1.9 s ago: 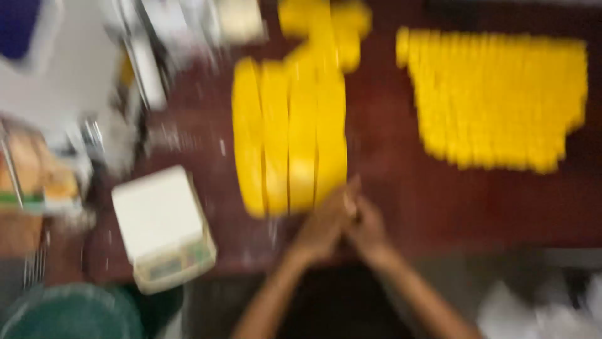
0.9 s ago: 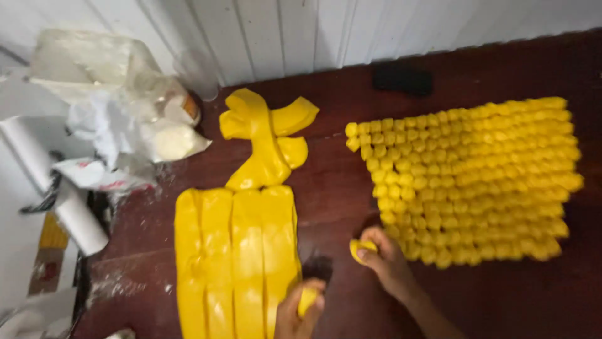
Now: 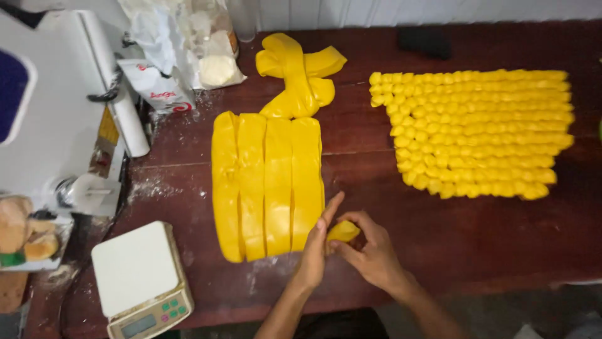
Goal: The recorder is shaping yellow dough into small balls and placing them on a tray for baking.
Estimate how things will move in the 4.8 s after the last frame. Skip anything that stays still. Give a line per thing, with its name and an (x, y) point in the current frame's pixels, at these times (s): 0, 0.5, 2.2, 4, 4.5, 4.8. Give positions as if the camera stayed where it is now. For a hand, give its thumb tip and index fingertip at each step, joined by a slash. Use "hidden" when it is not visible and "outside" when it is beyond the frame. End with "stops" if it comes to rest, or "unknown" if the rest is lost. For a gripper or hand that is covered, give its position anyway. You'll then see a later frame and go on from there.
small yellow dough piece: (342, 232) (339, 305) (315, 262) (282, 301) hidden hidden
left hand: (320, 220)/(340, 198) (333, 325)/(332, 318) (312, 265)/(318, 255) (291, 288)/(296, 296) unknown
right hand: (336, 247)/(340, 223) (327, 304)/(334, 297) (322, 277)/(317, 265) (338, 216)/(342, 198) (317, 126)/(331, 120) (327, 155)/(331, 145)

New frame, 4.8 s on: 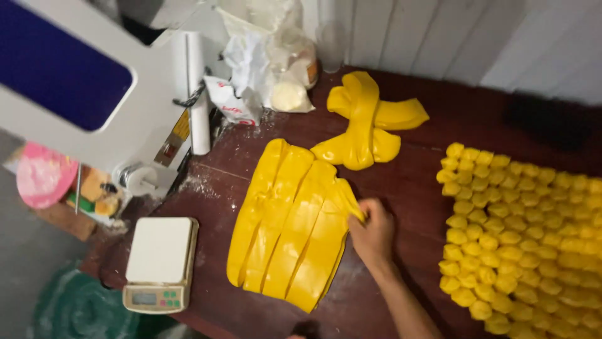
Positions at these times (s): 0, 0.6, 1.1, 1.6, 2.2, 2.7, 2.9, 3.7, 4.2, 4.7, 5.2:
long yellow dough strip: (325, 245) (320, 248) (320, 254) (339, 309) (321, 334) outside outside outside outside outside outside
right hand: (351, 221)/(360, 212) (325, 210)/(332, 202) (314, 220)/(326, 211) outside/(380, 319) (280, 304)/(288, 298) outside outside outside outside outside outside

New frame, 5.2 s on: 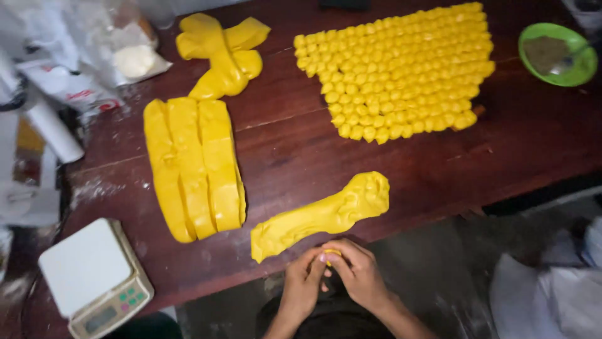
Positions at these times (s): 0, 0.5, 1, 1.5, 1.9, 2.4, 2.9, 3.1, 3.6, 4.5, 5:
long yellow dough strip: (320, 217) (323, 214) (309, 215) (344, 214) (337, 207) (321, 220) (347, 228) (358, 221) (342, 231) (351, 231) (351, 205)
left hand: (324, 262)/(329, 253) (340, 223)/(336, 218) (366, 241)/(350, 202) (373, 245)/(371, 209) (377, 235)/(373, 210) (311, 250)/(305, 224) (325, 238)/(319, 218) (348, 226)/(338, 204) (374, 217)/(358, 204) (314, 232)/(313, 215) unknown
right hand: (333, 261)/(330, 251) (370, 208)/(373, 200) (367, 192)/(381, 181) (422, 187)/(426, 178) (387, 218)/(387, 202) (323, 231)/(316, 208) (384, 227)/(383, 205) (384, 218)/(392, 210) (378, 205)/(382, 200) (404, 242)/(406, 220) (422, 206)/(422, 185)

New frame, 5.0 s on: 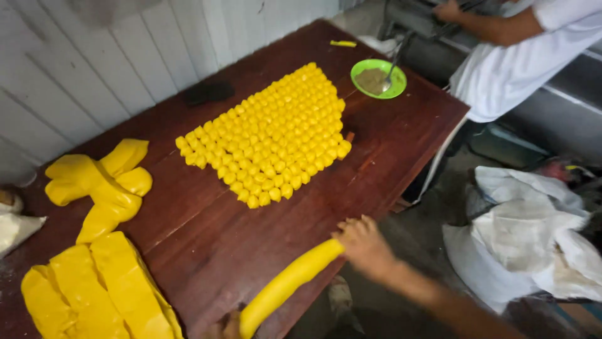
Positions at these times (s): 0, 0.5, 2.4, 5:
long yellow dough strip: (287, 281) (285, 241) (287, 274) (305, 279)
right hand: (344, 250)/(335, 232) (278, 210)/(282, 180) (537, 221)/(535, 202) unknown

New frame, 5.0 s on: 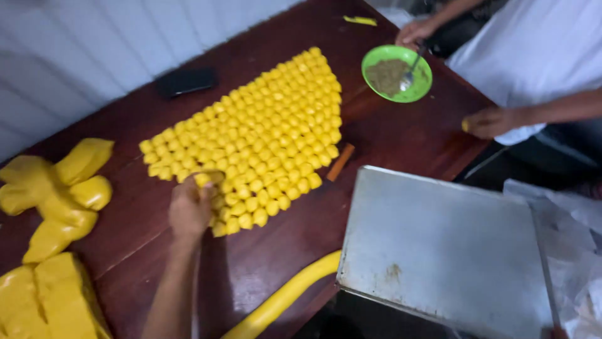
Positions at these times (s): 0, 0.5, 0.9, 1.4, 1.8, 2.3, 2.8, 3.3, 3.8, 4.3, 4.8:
long yellow dough strip: (277, 303) (257, 323) (229, 307) (205, 328) (213, 309) stops
yellow dough ball: hidden hidden hidden hidden hidden hidden hidden (269, 228) (281, 224) (260, 239) (260, 239)
yellow dough ball: hidden hidden hidden hidden hidden hidden (297, 182) (298, 208) (290, 217) hidden hidden
left hand: (220, 188)/(203, 181) (332, 271)/(322, 253) (158, 296)/(152, 300) (226, 325)/(207, 303) (270, 293)/(253, 269) (288, 200)/(295, 182) (280, 195)/(283, 189) (273, 251)/(257, 226) (280, 233)/(276, 220) (241, 235)/(238, 223) (250, 224)/(250, 219)

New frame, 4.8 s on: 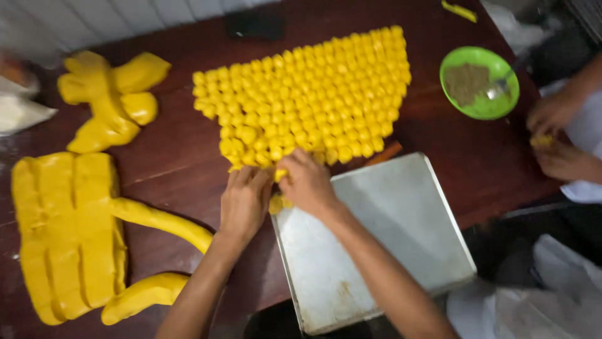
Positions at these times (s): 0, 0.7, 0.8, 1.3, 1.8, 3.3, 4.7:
long yellow dough strip: (203, 241) (203, 241) (203, 241) (203, 241) (203, 241) (175, 298) (216, 232)
yellow dough ball: (276, 204) (275, 201) (275, 201) (269, 193) stops
left hand: (271, 186)/(272, 181) (314, 196)/(311, 166) (330, 201)/(321, 170) (298, 253)/(286, 224) (298, 248)/(284, 221) (154, 312)/(145, 289) (348, 148)/(346, 132)
right hand: (286, 182)/(282, 172) (357, 187)/(349, 172) (353, 182)/(345, 171) (367, 215)/(377, 186) (364, 203)/(373, 175) (139, 228)/(140, 204) (366, 176)/(371, 162)

